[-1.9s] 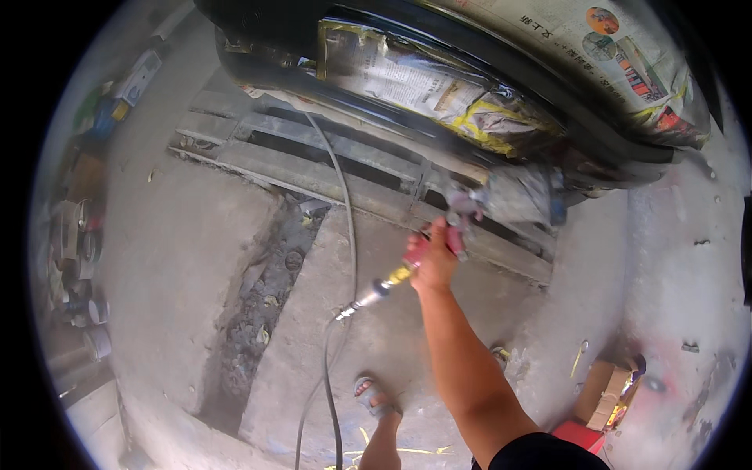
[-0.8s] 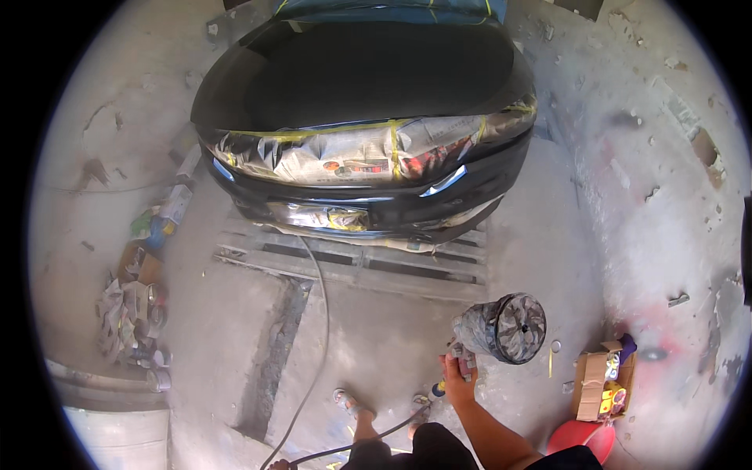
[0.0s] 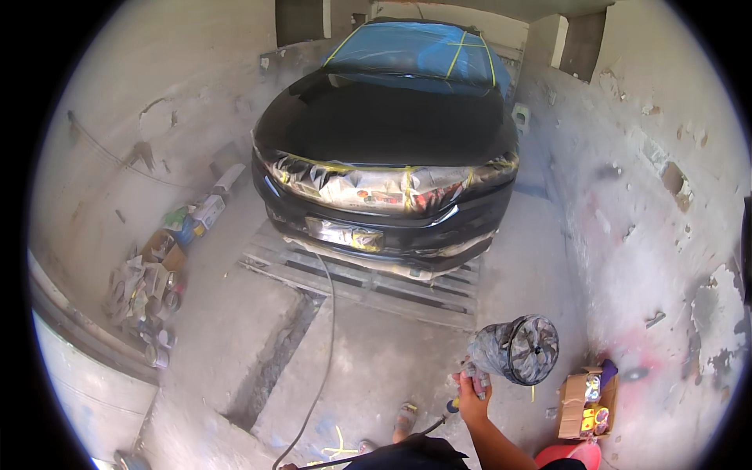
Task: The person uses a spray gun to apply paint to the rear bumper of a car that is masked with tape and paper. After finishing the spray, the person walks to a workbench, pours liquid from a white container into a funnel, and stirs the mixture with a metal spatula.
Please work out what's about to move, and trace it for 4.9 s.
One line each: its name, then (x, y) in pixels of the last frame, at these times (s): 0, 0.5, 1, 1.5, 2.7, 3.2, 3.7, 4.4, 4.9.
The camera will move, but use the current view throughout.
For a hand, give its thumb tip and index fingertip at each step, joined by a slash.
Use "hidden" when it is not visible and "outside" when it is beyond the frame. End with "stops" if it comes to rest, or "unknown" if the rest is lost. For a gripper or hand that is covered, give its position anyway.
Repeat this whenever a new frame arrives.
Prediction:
paint spray gun with cup: (491, 355) (454, 412) (469, 451) (437, 422) (314, 469) outside outside (201, 412) (186, 396)
round black paint cup lid: (533, 349) (494, 417) (511, 442) (472, 387) outside outside outside (232, 426) (211, 407)
long grey air hose: (327, 364) (316, 407) (316, 468) outside (236, 442) (242, 464) (206, 457) (193, 447) (176, 436)
right hand: (462, 376)/(467, 369) (433, 436)/(432, 433) (460, 469)/(458, 462) (425, 464)/(419, 447) outside outside outside (191, 433)/(191, 430) (173, 431)/(173, 426)

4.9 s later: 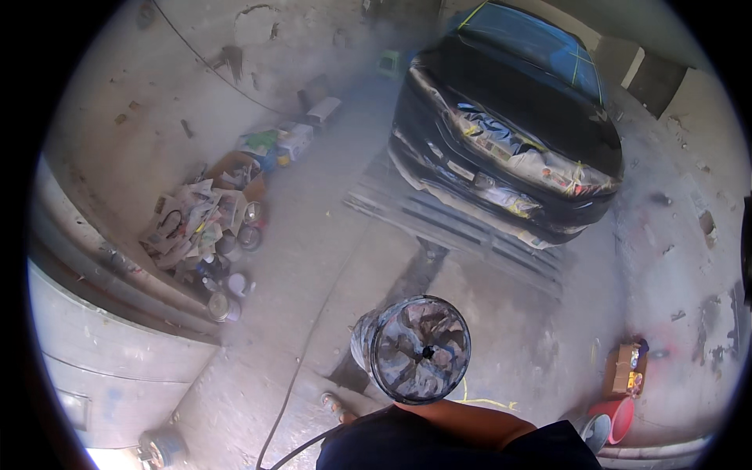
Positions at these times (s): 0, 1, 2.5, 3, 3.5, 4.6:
paint spray gun with cup: (371, 344) (249, 360) (228, 366) (213, 375) (207, 375) (205, 370)
round black paint cup lid: (422, 350) (248, 357) (221, 354) (202, 362) (192, 364) (194, 356)
long grey air hose: (286, 402) (278, 416) stops
left hand: outside (292, 389)/(272, 357) (246, 382)/(234, 354) (250, 384)/(214, 357) (243, 384)/(212, 356) (239, 384)/(209, 356)
right hand: (342, 399)/(335, 392) (285, 379)/(285, 350) (209, 361)/(210, 324) (199, 391)/(188, 343) (196, 387)/(177, 348) (195, 380)/(182, 342)

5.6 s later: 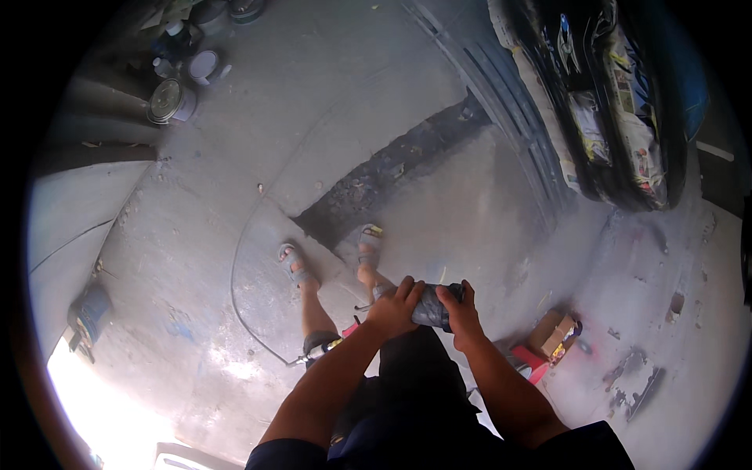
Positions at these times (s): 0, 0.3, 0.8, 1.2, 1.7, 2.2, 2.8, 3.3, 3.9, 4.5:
paint spray gun with cup: (423, 308) (419, 316) (409, 304) (424, 315) outside (180, 406) (120, 437) outside (123, 462) outside
round black paint cup lid: (454, 307) (446, 314) (442, 301) (497, 322) hidden hidden hidden hidden hidden hidden
left hand: (414, 325)/(421, 285) (411, 333)/(419, 295) (404, 330)/(407, 283) (418, 331)/(406, 263) (365, 436)/(330, 359) (234, 435)/(105, 349) (198, 393)/(101, 285) (194, 439)/(60, 354) (190, 431)/(58, 336) (237, 434)/(64, 342)
right hand: (441, 291)/(462, 285) (433, 301)/(447, 296) (428, 330)/(430, 288) (432, 368)/(496, 277) unknown

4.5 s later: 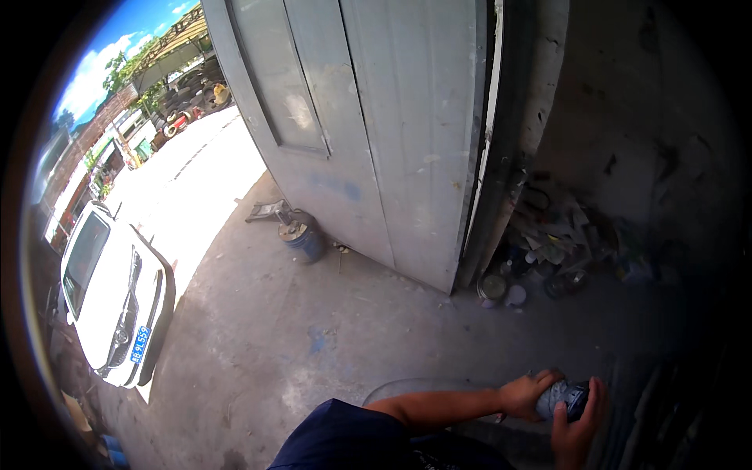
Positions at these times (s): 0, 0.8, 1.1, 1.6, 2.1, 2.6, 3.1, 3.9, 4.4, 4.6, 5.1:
paint spray gun with cup: (550, 401) (563, 401) (590, 389) (629, 314) (677, 280) (675, 254) (686, 253) (705, 245) (708, 253) (710, 255) (718, 261)
round black paint cup lid: (576, 402) (589, 403) (615, 389) (634, 303) (680, 262) (678, 241) (689, 241) (709, 238) (712, 247) (715, 249) (723, 256)
long grey air hose: (394, 383) (394, 383) (394, 383) (613, 371) (609, 385) (629, 369) (637, 368) (654, 356) (654, 353) (654, 358) (667, 351)
left hand: (540, 417)/(562, 375) (548, 421)/(570, 378) (573, 404)/(590, 372) (626, 332)/(635, 313) (674, 290)/(677, 281) (674, 262)/(676, 252) (685, 258)/(687, 249) (705, 249)/(708, 244) (708, 256)/(710, 254) (710, 259)/(712, 257) (719, 265)/(720, 262)
right hand: (563, 405)/(594, 379) (561, 420)/(611, 381) (591, 407)/(633, 377) (583, 447)/(583, 447) (560, 456)/(562, 454) (602, 404)/(597, 412) (611, 370)/(608, 372) (640, 336)/(638, 338) (645, 311)/(640, 313) (645, 312)/(642, 314) (665, 314)/(662, 315)

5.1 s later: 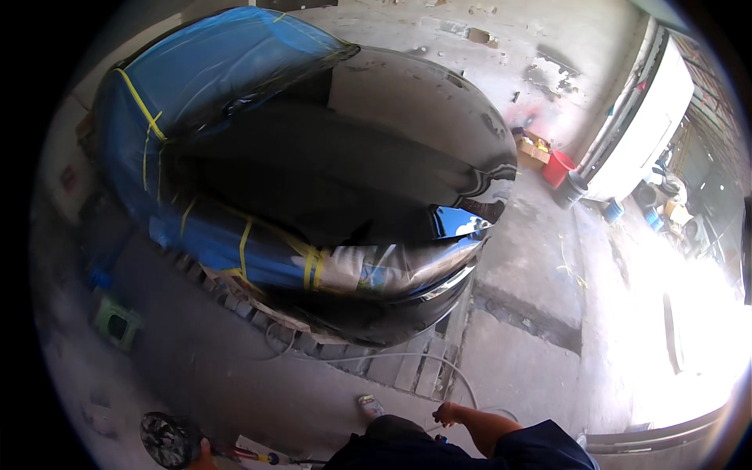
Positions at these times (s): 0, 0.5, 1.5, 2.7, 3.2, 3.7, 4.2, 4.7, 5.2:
paint spray gun with cup: (194, 446) (164, 414) (119, 362) (81, 309) (67, 283) (65, 274) (67, 247) (66, 222) (64, 218)
round black paint cup lid: (165, 439) (142, 405) (100, 351) (69, 302) (58, 283) (58, 272) (58, 239) (59, 218) (59, 218)
long grey air hose: (452, 368) (436, 378) (401, 355) (231, 340) (157, 325) (120, 338) (157, 280) (101, 270) (99, 265)
left hand: (200, 441)/(179, 434) (170, 411)/(155, 401) (125, 358)/(111, 348) (85, 310)/(80, 304) (70, 284)/(66, 280) (67, 274)/(64, 274) (67, 244)/(65, 244) (67, 222)/(65, 223) (66, 217)/(64, 218)
right hand: (432, 425)/(440, 425) (404, 446)/(405, 446) (355, 422)/(355, 423) (246, 393)/(250, 392) (202, 332)/(203, 331) (166, 308)/(168, 308) (152, 295)/(154, 296) (139, 258)/(141, 258) (126, 232)/(127, 234)

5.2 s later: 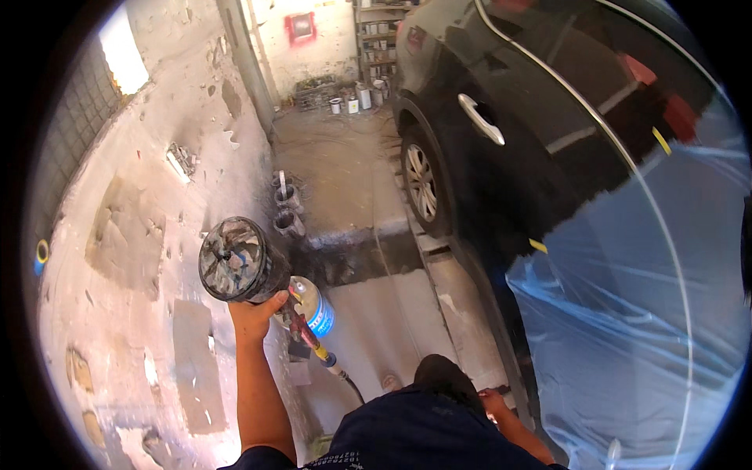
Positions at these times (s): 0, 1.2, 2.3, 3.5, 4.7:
paint spray gun with cup: (268, 280) (288, 104) (320, 56) (351, 28) (358, 82)
round black paint cup lid: (233, 258) (286, 99) hidden (357, 24) (360, 82)
long grey air hose: (356, 390) (350, 164) (350, 122) hidden (374, 100)
left hand: (285, 293)/(265, 268) (299, 105)/(291, 103) (328, 61)/(312, 56) (355, 31)/(346, 25) (359, 83)/(353, 80)
right hand: (478, 398)/(477, 397) (395, 177)/(394, 178) (334, 79)/(334, 83) (357, 56)/(353, 56) (396, 92)/(397, 95)

